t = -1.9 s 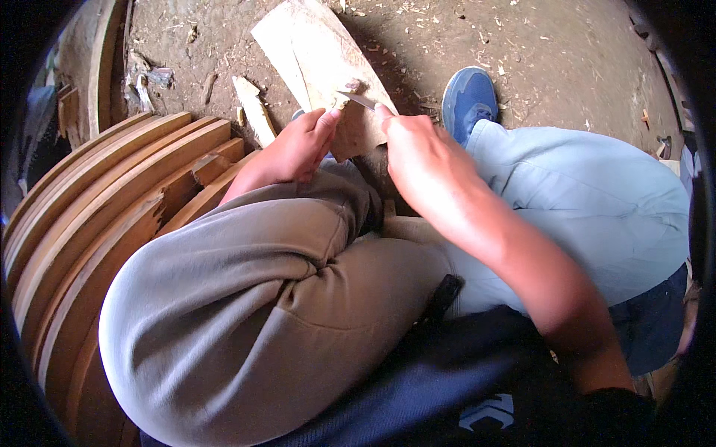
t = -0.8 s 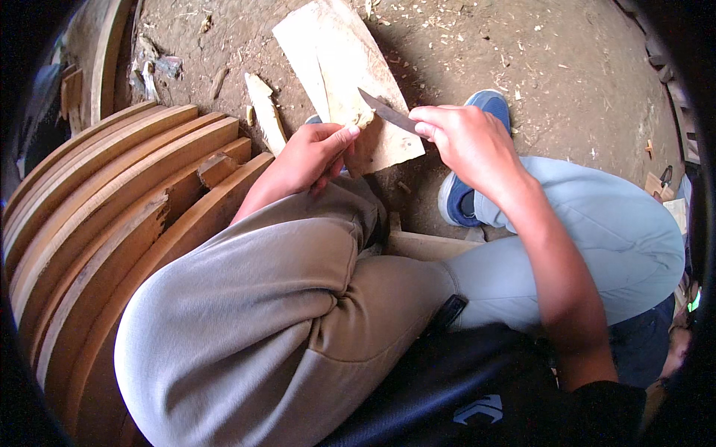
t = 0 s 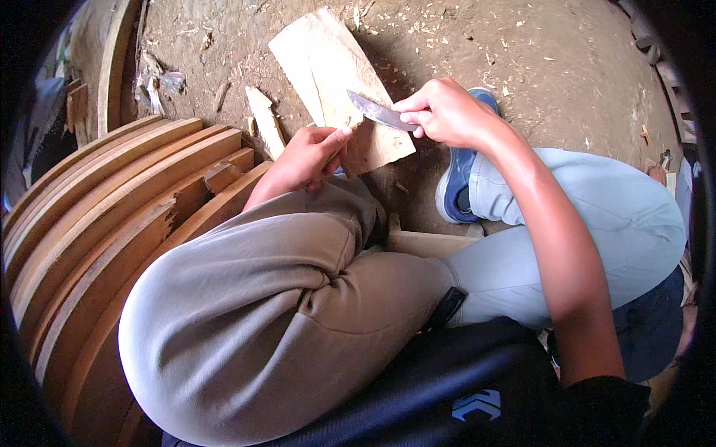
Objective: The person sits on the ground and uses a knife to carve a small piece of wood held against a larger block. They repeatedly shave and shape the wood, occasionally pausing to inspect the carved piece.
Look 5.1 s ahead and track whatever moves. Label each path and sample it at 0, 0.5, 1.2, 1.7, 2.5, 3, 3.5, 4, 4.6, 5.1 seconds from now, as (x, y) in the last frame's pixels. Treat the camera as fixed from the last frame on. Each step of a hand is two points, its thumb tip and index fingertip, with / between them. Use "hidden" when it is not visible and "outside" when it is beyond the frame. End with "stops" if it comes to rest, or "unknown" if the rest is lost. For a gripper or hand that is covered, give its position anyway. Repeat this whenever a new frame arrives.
knife with wooden handle: (396, 121) (395, 118) (390, 117) (394, 120) (390, 122) (406, 104) (393, 120) (386, 124) (402, 121) (396, 121)
right hand: (410, 115)/(395, 109) (407, 114)/(391, 108) (416, 114)/(401, 112) (427, 123)/(421, 125) (420, 122)/(421, 128) (415, 102)/(406, 99) (424, 122)/(409, 121) (393, 118)/(386, 115) (421, 117)/(422, 123) (425, 119)/(420, 122)

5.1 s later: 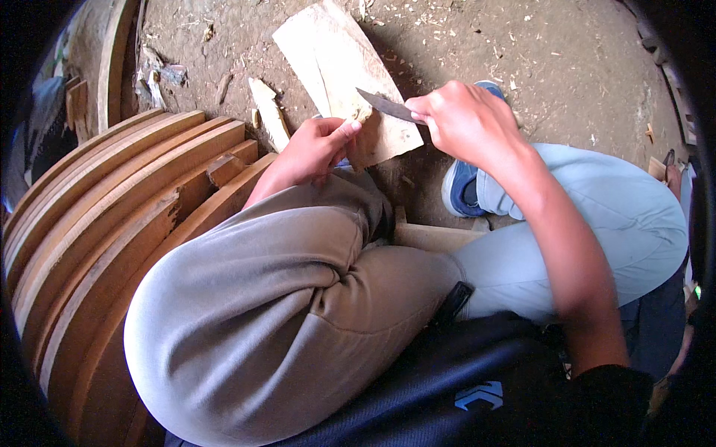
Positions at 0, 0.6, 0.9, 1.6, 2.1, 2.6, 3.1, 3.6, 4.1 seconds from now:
knife with wooden handle: (405, 113) (400, 113) (421, 97) (396, 124) (401, 125) (389, 119) (398, 116) (409, 129) (404, 123)
left hand: (359, 121)/(351, 148) (359, 120)/(349, 146) (360, 123)/(352, 149) (358, 125)/(359, 153) (361, 127)/(360, 153) (359, 124)/(356, 150) (360, 128)/(359, 153) (363, 127)/(358, 155) (367, 134)/(357, 150)
right hand: (435, 112)/(428, 114) (406, 109)/(396, 106) (439, 101)/(426, 95) (427, 148)/(414, 129) (429, 146)/(416, 132) (421, 146)/(411, 130) (429, 137)/(417, 125) (437, 146)/(427, 138) (432, 143)/(425, 133)

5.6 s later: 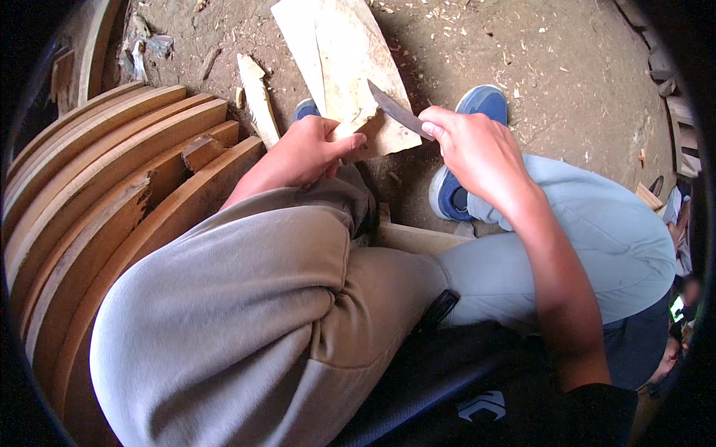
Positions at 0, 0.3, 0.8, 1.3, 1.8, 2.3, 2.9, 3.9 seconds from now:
knife with wooden handle: (416, 124) (416, 128) (413, 122) (426, 86) (408, 82) (369, 86) (377, 95) (377, 95)
small carved wooden stick: (346, 127) (347, 128) (350, 123) (354, 126) (346, 94) (328, 104) (344, 102) outside
left hand: (363, 138)/(342, 155) (364, 137)/(341, 153) (361, 137)/(334, 149) (362, 140)/(338, 153) (355, 101)/(350, 121) (334, 73)/(361, 110) (347, 83)/(382, 101) outside
right hand: (435, 126)/(434, 129) (436, 128)/(434, 132) (428, 120)/(430, 128) (436, 89)/(432, 93) (421, 107)/(413, 76) (383, 98)/(379, 76) (374, 65)/(360, 44) (577, 191)/(593, 129)

